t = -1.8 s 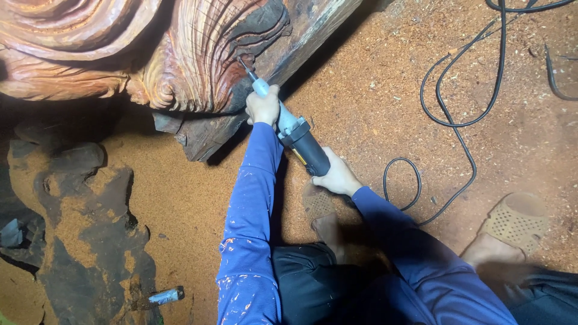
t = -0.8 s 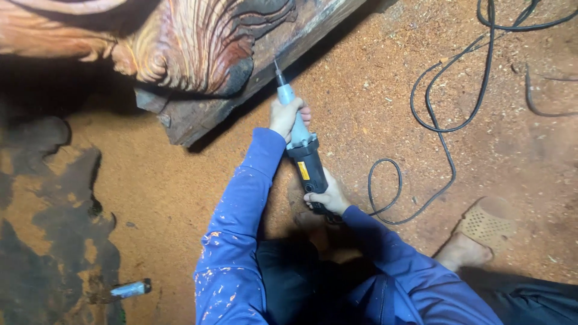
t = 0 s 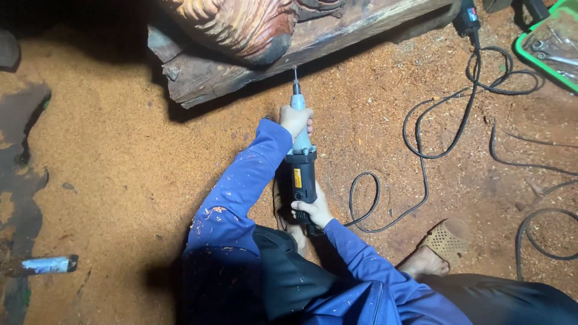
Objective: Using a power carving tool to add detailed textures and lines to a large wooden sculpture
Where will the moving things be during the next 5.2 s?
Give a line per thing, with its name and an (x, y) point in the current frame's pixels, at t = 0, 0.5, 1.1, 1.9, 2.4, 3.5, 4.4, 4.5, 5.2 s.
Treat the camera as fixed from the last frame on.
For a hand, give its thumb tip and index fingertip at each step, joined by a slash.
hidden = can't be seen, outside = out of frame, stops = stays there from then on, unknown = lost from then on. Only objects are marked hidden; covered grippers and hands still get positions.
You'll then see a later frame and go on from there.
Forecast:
blue and black power carving grinder: (301, 155) (298, 145) (295, 135) (293, 137) (292, 138) (293, 139) (293, 140) (292, 141) (285, 144)
left hand: (312, 116)/(309, 116) (307, 103)/(289, 95) (301, 96)/(283, 85) (297, 94)/(273, 79) (298, 96)/(274, 80) (295, 96)/(273, 80) (293, 99)/(264, 78) (293, 98)/(264, 77) (282, 101)/(259, 84)
right hand: (291, 201)/(300, 183) (285, 200)/(293, 183) (284, 193)/(289, 180) (287, 196)/(293, 178) (288, 196)/(295, 175) (291, 195)/(298, 169) stops

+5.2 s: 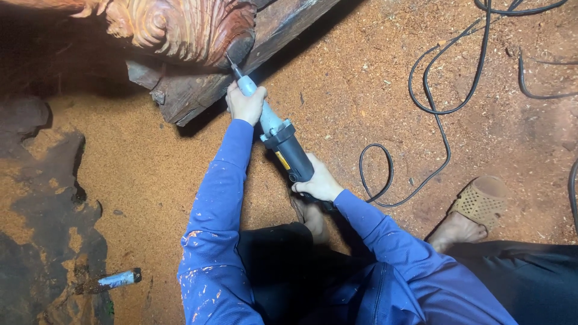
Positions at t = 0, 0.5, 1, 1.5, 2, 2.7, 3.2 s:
blue and black power carving grinder: (277, 135) (289, 129) (290, 120) (291, 119) (290, 122) stops
left hand: (264, 92)/(239, 81) (284, 84)/(269, 75) (281, 76)/(257, 68) (278, 77)/(259, 71) (274, 80)/(248, 70) (267, 94)/(240, 82) (268, 88)/(242, 75)
right hand: (293, 186)/(296, 158) (296, 188)/(301, 160) (299, 179)/(301, 156) (303, 178)/(305, 154) (304, 176)/(305, 149) (304, 179)/(307, 148) (305, 174)/(307, 143)

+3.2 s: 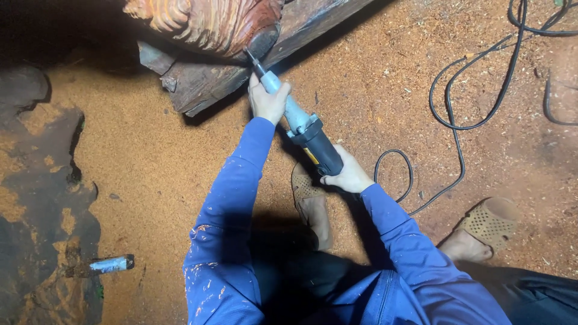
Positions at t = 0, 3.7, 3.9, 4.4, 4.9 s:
blue and black power carving grinder: (304, 129) (318, 134) (318, 146) (309, 122) (316, 120)
left hand: (289, 88)/(262, 71) (297, 111)/(288, 125) (292, 102)/(283, 119) (273, 76)/(277, 82) (301, 75)/(280, 58)
right hand: (318, 180)/(322, 148) (378, 185)/(354, 134) (380, 189)/(358, 143) (350, 173)/(340, 128) (334, 169)/(334, 134)

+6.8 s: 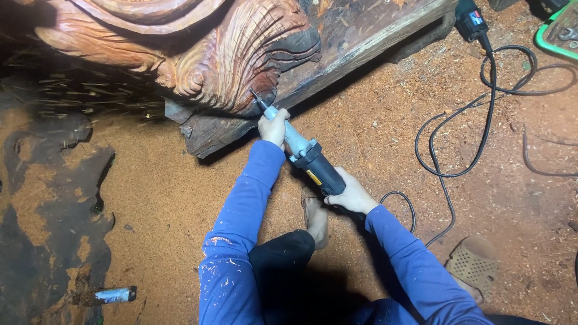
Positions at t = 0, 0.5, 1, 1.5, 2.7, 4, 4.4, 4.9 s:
blue and black power carving grinder: (305, 154) (306, 151) (306, 151) (306, 149) (308, 155) (325, 152) (342, 122) (337, 130)
left hand: (292, 115)/(280, 114) (297, 111)/(277, 111) (292, 112)/(279, 112) (291, 109)/(282, 109) (303, 111)/(292, 112) (334, 112)/(327, 109) (350, 83)/(334, 83) (341, 90)/(328, 89)
right hand: (322, 201)/(324, 171) (320, 202)/(322, 175) (323, 197)/(325, 168) (324, 196)/(328, 167) (318, 209)/(322, 179) (313, 204)/(321, 189) (338, 179)/(344, 162) (336, 185)/(341, 164)

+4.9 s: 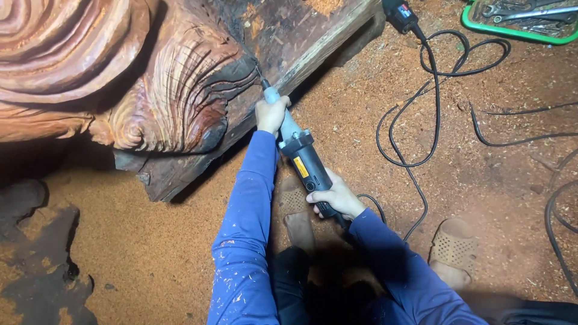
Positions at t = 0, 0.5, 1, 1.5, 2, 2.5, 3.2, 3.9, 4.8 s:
blue and black power carving grinder: (296, 144) (290, 152) (290, 152) (288, 151) (289, 148) (288, 150) (286, 151) stops
left hand: (292, 103)/(280, 104) (285, 112)/(274, 112) (289, 112)/(276, 112) (287, 110)/(275, 111) (290, 105)/(276, 107) (287, 109)/(273, 109) (285, 112)/(275, 113) (283, 115)/(277, 118) (282, 115)/(276, 108)
right hand: (306, 200)/(308, 176) (303, 207)/(304, 182) (292, 207)/(298, 190) (291, 206)/(296, 190) (291, 204)/(295, 189) (291, 207)/(296, 191) (291, 209)/(295, 192) stops

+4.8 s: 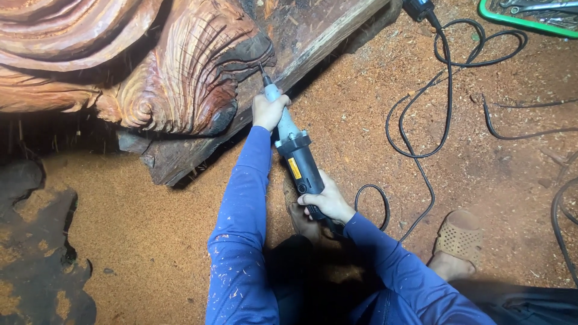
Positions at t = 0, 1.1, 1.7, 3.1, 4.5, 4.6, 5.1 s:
blue and black power carving grinder: (292, 143) (291, 146) (271, 163) (252, 150) stops
left hand: (291, 102)/(284, 95) (289, 103)/(283, 92) (276, 112)/(269, 103) (267, 105)/(267, 96) (260, 107)/(264, 94) stops
right hand: (298, 201)/(303, 181) (297, 201)/(304, 178) (276, 230)/(280, 184) (241, 211)/(245, 198) stops

